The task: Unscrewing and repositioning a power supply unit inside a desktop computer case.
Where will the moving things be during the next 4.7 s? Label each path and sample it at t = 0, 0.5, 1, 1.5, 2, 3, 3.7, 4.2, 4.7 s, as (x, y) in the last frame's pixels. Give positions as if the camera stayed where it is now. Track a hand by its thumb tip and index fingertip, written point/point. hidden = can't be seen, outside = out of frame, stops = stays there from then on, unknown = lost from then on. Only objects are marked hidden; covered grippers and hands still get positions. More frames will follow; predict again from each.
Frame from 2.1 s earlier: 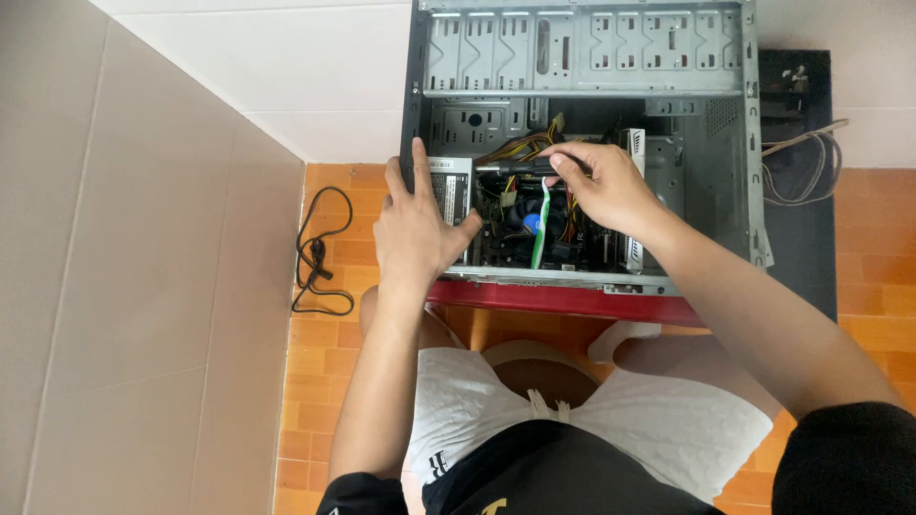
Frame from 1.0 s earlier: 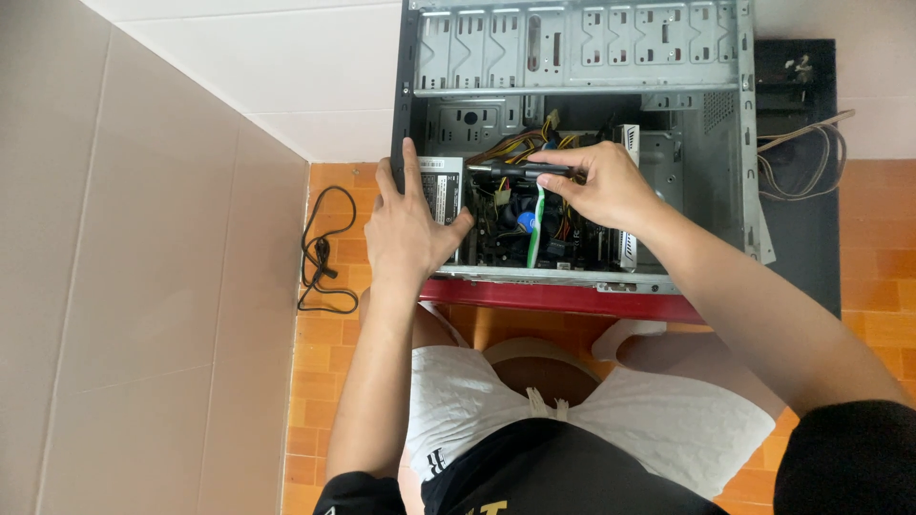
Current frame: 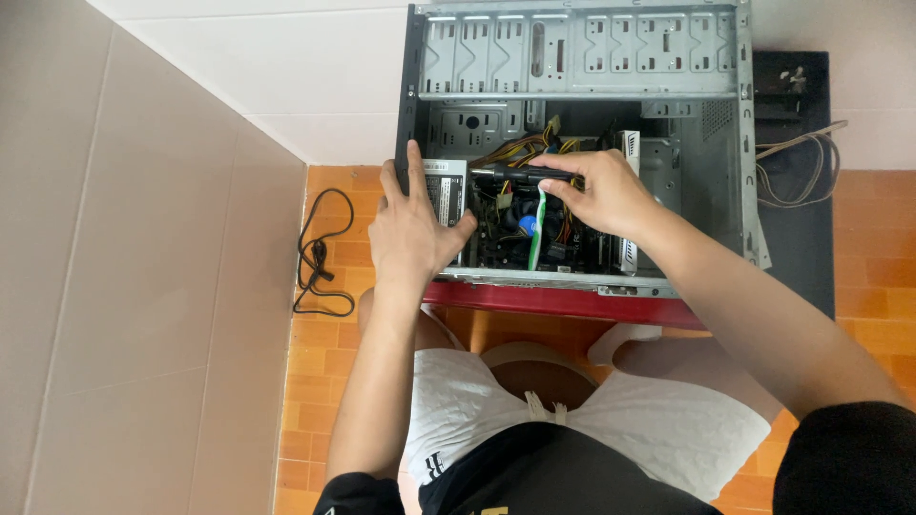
right hand: (545, 191)/(532, 167) (533, 185)/(525, 164) (532, 163)/(536, 187) (530, 177)/(529, 174) (522, 185)/(528, 173) (525, 181)/(521, 173) (518, 198)/(519, 186) (521, 183)/(508, 177) (524, 177)/(517, 177)

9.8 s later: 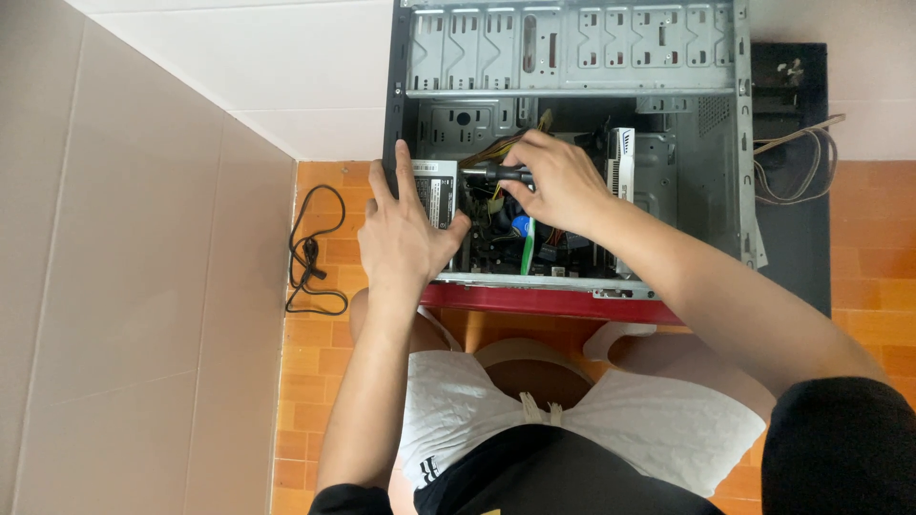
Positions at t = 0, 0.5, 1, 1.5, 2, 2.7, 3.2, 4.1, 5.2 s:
right hand: (509, 186)/(511, 173) (506, 182)/(509, 173) (500, 181)/(499, 201) (501, 178)/(516, 200) (500, 182)/(512, 191) (504, 182)/(507, 186) (505, 185)/(507, 208) (500, 195)/(498, 178) (510, 184)/(503, 174)

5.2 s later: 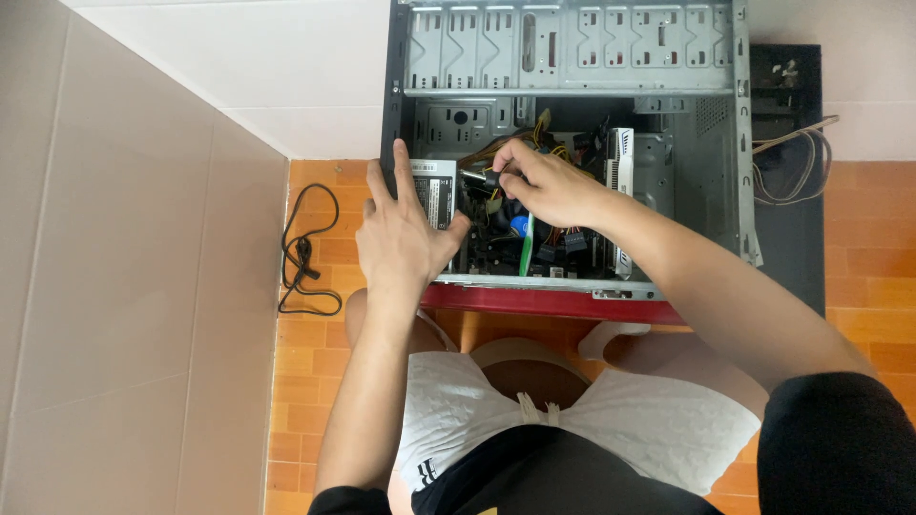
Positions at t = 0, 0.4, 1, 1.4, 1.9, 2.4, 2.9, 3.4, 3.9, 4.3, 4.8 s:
right hand: (509, 184)/(502, 174) (499, 195)/(498, 169) (492, 172)/(497, 200) (493, 192)/(493, 166) (496, 195)/(494, 170) (498, 174)/(491, 179) (500, 175)/(510, 204) (508, 172)/(502, 189) (492, 189)/(483, 163) (498, 182)/(498, 205) (498, 175)/(488, 177)

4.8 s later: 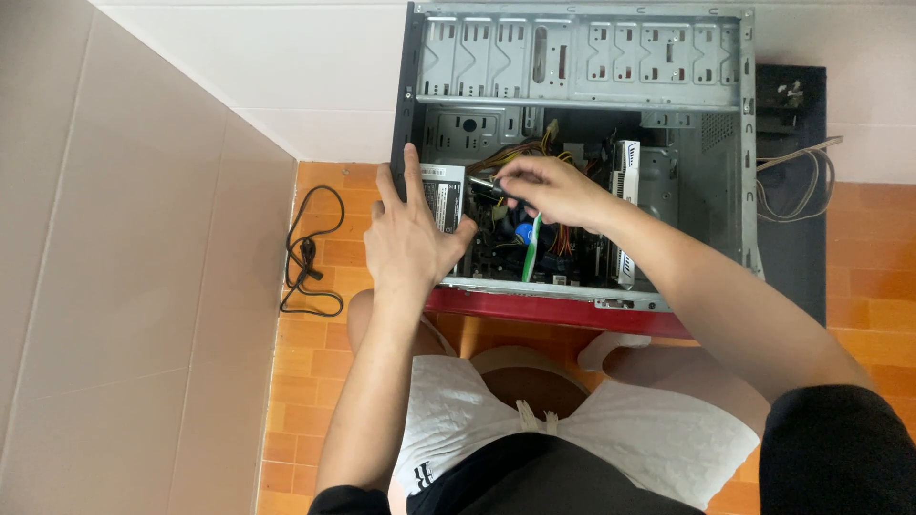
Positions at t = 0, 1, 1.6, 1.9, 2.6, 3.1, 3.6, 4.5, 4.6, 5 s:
right hand: (506, 183)/(496, 186) (500, 207)/(496, 188) (505, 197)/(495, 176) (502, 182)/(502, 205) (502, 198)/(494, 187) (500, 201)/(489, 186) (498, 202)/(488, 183) (509, 197)/(490, 198) (506, 200)/(491, 193) (499, 198)/(487, 172)

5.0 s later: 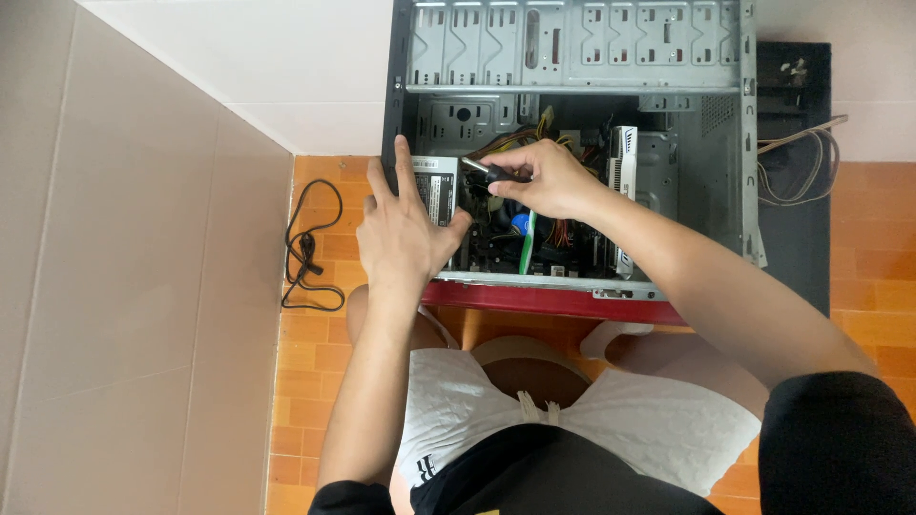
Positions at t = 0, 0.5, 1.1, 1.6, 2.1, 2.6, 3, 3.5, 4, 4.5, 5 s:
black-handled screwdriver: (495, 173) (506, 165) (523, 181) (542, 166) (546, 229) (548, 230) (555, 224) (553, 225) (548, 222) (524, 213) (508, 249)
left hand: (457, 219)/(396, 139) (458, 220)/(397, 140) (458, 220)/(396, 139) (453, 195)/(400, 135) (430, 190)/(404, 140) (427, 190)/(408, 149) (427, 189)/(407, 151) (423, 194)/(408, 155) (413, 197)/(408, 154) (415, 196)/(414, 157) (414, 202)/(411, 174)
right hand: (494, 189)/(482, 161) (509, 181)/(497, 158) (522, 202)/(511, 171) (535, 177)/(535, 149) (559, 232)/(533, 208) (540, 238)/(566, 226) (545, 240)/(581, 227) (544, 241)/(581, 227) (543, 235)/(574, 222) (527, 228)/(523, 210) (509, 265)/(490, 248)

